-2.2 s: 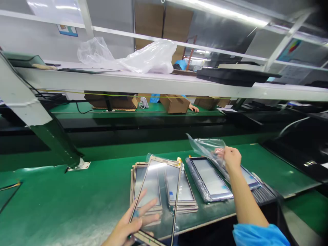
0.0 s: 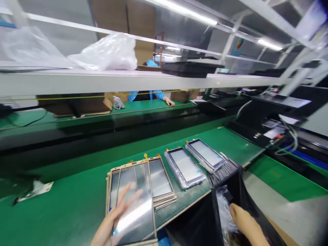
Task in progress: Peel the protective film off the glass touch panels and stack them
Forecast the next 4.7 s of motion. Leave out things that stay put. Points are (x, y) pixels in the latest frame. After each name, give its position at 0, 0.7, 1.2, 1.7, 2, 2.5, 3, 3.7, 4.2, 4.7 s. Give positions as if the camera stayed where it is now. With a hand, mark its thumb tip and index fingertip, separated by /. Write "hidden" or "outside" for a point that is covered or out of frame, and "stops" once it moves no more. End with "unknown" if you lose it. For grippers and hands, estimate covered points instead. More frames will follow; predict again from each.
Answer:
glass touch panel: (133, 204) (95, 234) outside outside outside (85, 245) (115, 195) (92, 203) (100, 228) (77, 207)
left hand: (127, 200)/(127, 185) (99, 236)/(117, 215) outside/(113, 233) outside/(111, 237) outside/(112, 239) (91, 230)/(107, 215) (107, 193)/(112, 180) (88, 210)/(96, 190) (91, 215)/(114, 199) (76, 217)/(79, 197)

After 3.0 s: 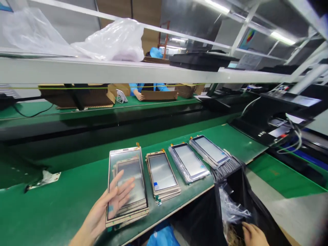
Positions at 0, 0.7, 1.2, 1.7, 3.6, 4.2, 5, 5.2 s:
glass touch panel: (126, 184) (105, 193) (111, 217) (89, 196) hidden hidden hidden hidden
glass touch panel: (190, 161) (190, 161) (190, 161) (190, 161) (190, 161) (191, 158) (195, 153) (195, 153)
left hand: (117, 183)/(121, 171) (102, 197)/(108, 179) (104, 202)/(123, 188) (90, 203)/(91, 185) (134, 164)/(136, 161) (177, 148)/(177, 148) unknown
right hand: (234, 207)/(234, 212) (152, 199)/(150, 205) (114, 156)/(121, 160) (141, 200)/(140, 202) (195, 157)/(194, 156) (178, 157)/(181, 157) (188, 141)/(193, 148) (202, 138)/(205, 146)

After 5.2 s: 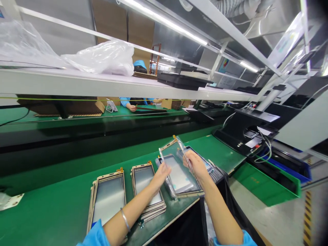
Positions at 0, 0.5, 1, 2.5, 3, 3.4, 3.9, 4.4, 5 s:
glass touch panel: (179, 167) (124, 192) (113, 200) (85, 244) (112, 223) (126, 212) (114, 244) outside outside
clear protective film: hidden hidden hidden outside (270, 243) (227, 225) hidden hidden hidden
left hand: (168, 167)/(167, 161) (110, 181)/(122, 172) (96, 192)/(112, 181) outside/(69, 213) unknown
right hand: (184, 153)/(187, 161) (118, 243)/(118, 227) (108, 236)/(103, 243) (124, 203)/(128, 209) outside/(270, 241) unknown

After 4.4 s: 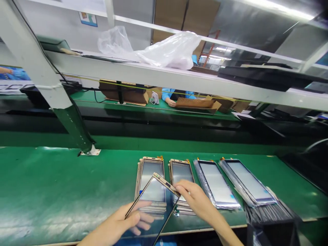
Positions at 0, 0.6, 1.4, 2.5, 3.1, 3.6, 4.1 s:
glass touch panel: (148, 215) (149, 224) (134, 221) (151, 188) (152, 182) (157, 199) (139, 180)
left hand: (142, 213)/(151, 205) (143, 224)/(152, 218) (134, 208)/(142, 203) (145, 184)/(148, 174) (140, 182)/(144, 168) (143, 185)/(153, 180) (133, 183)/(130, 169)
right hand: (175, 185)/(173, 193) (164, 189)/(164, 196) (203, 176)/(201, 175) unknown

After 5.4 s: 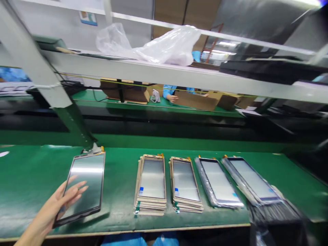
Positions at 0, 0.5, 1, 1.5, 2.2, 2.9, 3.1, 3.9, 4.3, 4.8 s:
glass touch panel: (84, 186) outside hidden hidden hidden hidden hidden hidden hidden outside
glass touch panel: (219, 180) (219, 180) (219, 180) (223, 177) (223, 179) (223, 180) (222, 178) (223, 177) (226, 161) (183, 170)
left hand: (81, 184)/(79, 177) outside unknown

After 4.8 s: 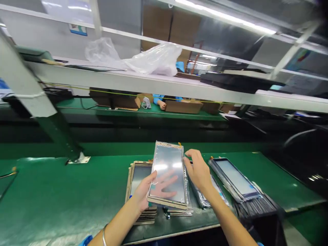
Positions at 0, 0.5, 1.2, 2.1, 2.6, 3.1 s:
glass touch panel: (169, 174) (149, 172) (143, 172) (151, 167) (161, 176) (145, 178)
clear protective film: hidden hidden hidden hidden (159, 176) (184, 162)
left hand: (158, 170)/(171, 171) (143, 179)/(149, 167) (133, 175)/(135, 163) (142, 185)/(140, 165) (139, 175)/(140, 173) (121, 185)/(121, 177)
right hand: (184, 160)/(182, 161) (141, 208)/(138, 205) (144, 208)/(134, 198) (144, 178)/(141, 184) (153, 177)/(148, 180) (204, 169)/(200, 173)

